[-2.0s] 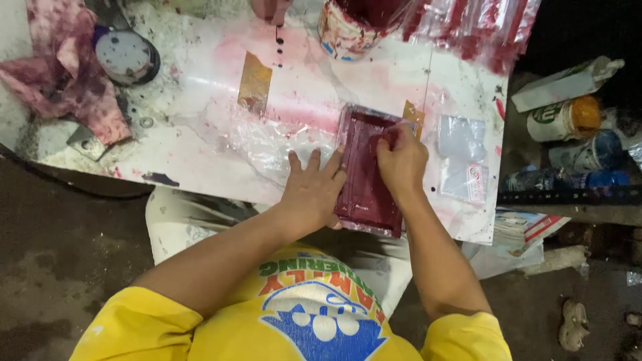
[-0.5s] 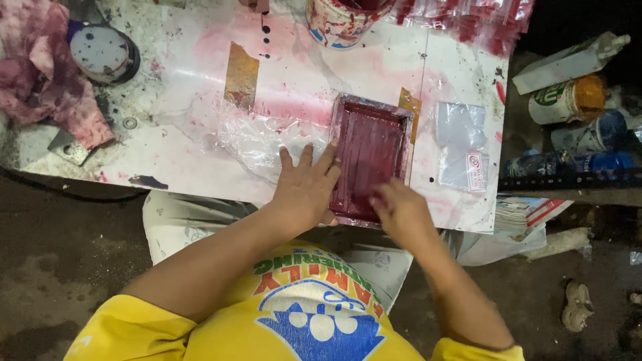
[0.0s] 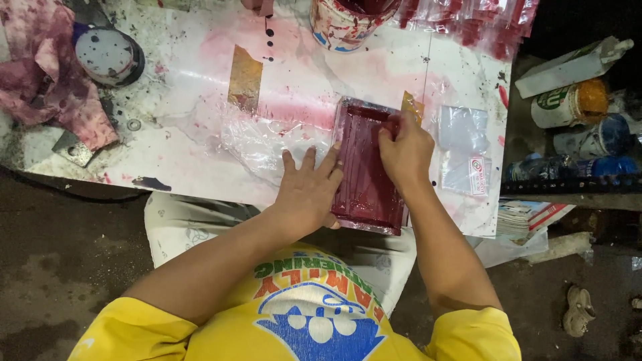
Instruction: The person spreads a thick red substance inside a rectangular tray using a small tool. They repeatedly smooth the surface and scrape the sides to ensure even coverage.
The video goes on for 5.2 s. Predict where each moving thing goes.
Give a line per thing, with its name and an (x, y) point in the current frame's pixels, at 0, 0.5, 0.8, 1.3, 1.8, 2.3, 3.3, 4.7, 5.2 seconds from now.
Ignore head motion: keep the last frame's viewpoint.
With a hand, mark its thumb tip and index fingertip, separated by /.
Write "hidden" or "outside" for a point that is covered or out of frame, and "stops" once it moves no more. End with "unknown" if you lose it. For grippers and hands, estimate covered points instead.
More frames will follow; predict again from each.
small ink-stained orange squeegee: (391, 127) (390, 122) (378, 123) (377, 215) (366, 207) (389, 147) (391, 132) (388, 140) (386, 194)
right hand: (382, 133)/(391, 122) (388, 126)/(392, 116) (377, 125)/(379, 123) (371, 214)/(372, 215) (368, 202)/(364, 202) (396, 138)/(398, 131) (385, 136)/(394, 126) (395, 142)/(398, 133) (389, 194)/(389, 190)

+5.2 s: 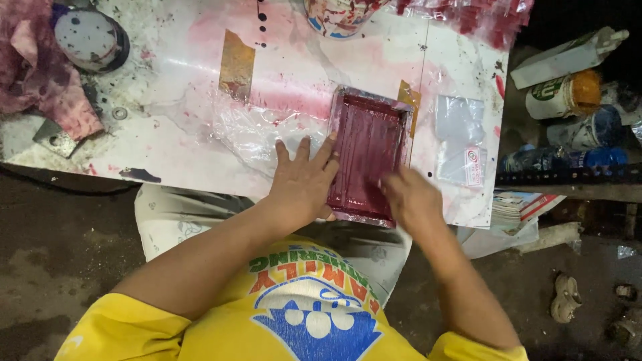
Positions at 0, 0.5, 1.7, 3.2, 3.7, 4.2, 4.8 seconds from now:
small ink-stained orange squeegee: (381, 187) (382, 149) (377, 143) (357, 152) (363, 166) (361, 131) (359, 173)
left hand: (331, 215)/(336, 160) (331, 218)/(336, 162) (331, 218)/(336, 161) (331, 219)/(340, 139) stops
right hand: (384, 186)/(385, 182) (388, 151)/(390, 143) (384, 143)/(386, 135) (355, 159)/(355, 157) (366, 166)/(369, 157) (360, 135)/(360, 133) (366, 172)/(365, 162)

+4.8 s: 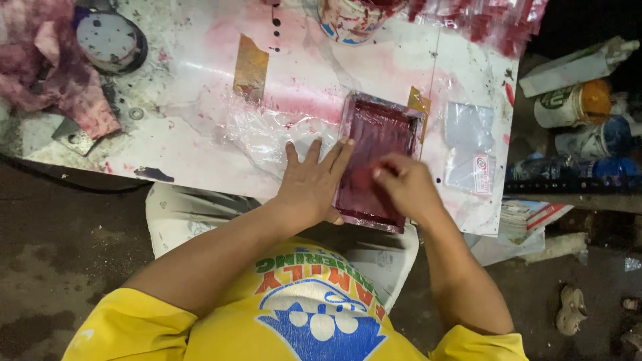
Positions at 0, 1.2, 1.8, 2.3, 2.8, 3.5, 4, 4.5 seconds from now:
small ink-stained orange squeegee: (367, 176) (366, 199) (399, 121) (397, 124) (398, 122) (381, 111) (373, 198) (389, 157)
left hand: (339, 222)/(351, 143) (340, 221)/(350, 144) (340, 222)/(351, 145) (340, 220)/(351, 143) (340, 221)/(347, 157) (345, 221)/(345, 165) stops
right hand: (375, 175)/(374, 166) (373, 197)/(368, 190) (397, 123)/(410, 113) (391, 126)/(403, 116) (396, 125)/(405, 112) (381, 113)/(382, 112) (371, 200)/(370, 201) (395, 152)/(394, 148)

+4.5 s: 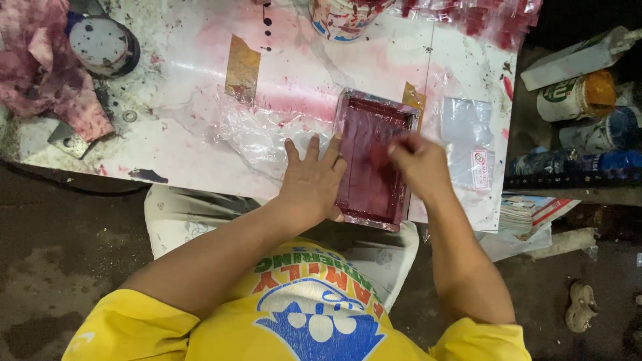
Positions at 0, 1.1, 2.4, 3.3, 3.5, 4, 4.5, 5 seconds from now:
small ink-stained orange squeegee: (384, 153) (387, 112) (395, 114) (382, 118) (375, 193) (386, 177) (390, 128) (383, 121)
right hand: (389, 149)/(389, 144) (384, 110)/(388, 113) (387, 123)/(394, 115) (378, 120)/(380, 118) (374, 191)/(378, 195) (390, 173)/(389, 166) (384, 133)/(392, 124) (383, 124)/(386, 124)

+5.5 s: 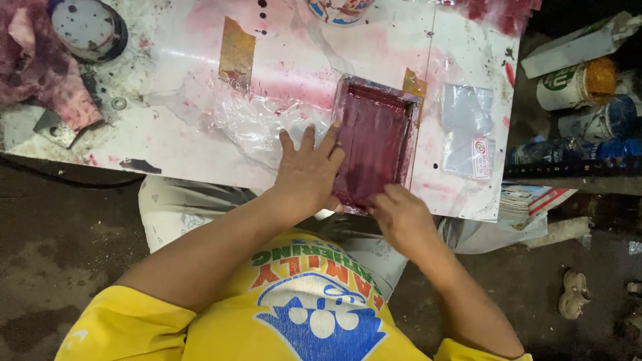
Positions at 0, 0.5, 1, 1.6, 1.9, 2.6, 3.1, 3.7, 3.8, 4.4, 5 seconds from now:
small ink-stained orange squeegee: (373, 202) (395, 107) (376, 182) (392, 145) (393, 114) (390, 101) (364, 204) (383, 179) (395, 151) (390, 104) (369, 205)
right hand: (374, 206)/(373, 206) (393, 106)/(399, 98) (378, 183)/(376, 181) (398, 141)/(400, 129) (386, 112)/(394, 103) (390, 98)/(390, 95) (367, 207)/(364, 206) (388, 175)/(389, 172) (396, 146)/(399, 143) (394, 104)/(394, 101) (373, 208)/(371, 207)

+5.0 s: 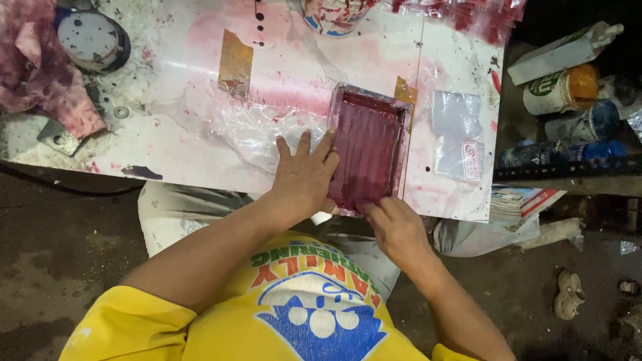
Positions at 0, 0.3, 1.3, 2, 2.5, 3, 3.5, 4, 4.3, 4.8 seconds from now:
left hand: (336, 212)/(333, 157) (336, 212)/(333, 157) (336, 211)/(335, 156) (336, 211)/(333, 157) (332, 172)/(317, 134) (318, 161)/(307, 149) (278, 153)/(265, 131) (278, 152)/(264, 132) (277, 150)/(265, 132) (289, 158)/(275, 130)
right hand: (369, 211)/(367, 209) (367, 214)/(365, 212) (370, 199)/(367, 198) (364, 223)/(366, 205) (412, 210)/(415, 200) (401, 192)/(405, 185) (391, 191)/(401, 185) stops

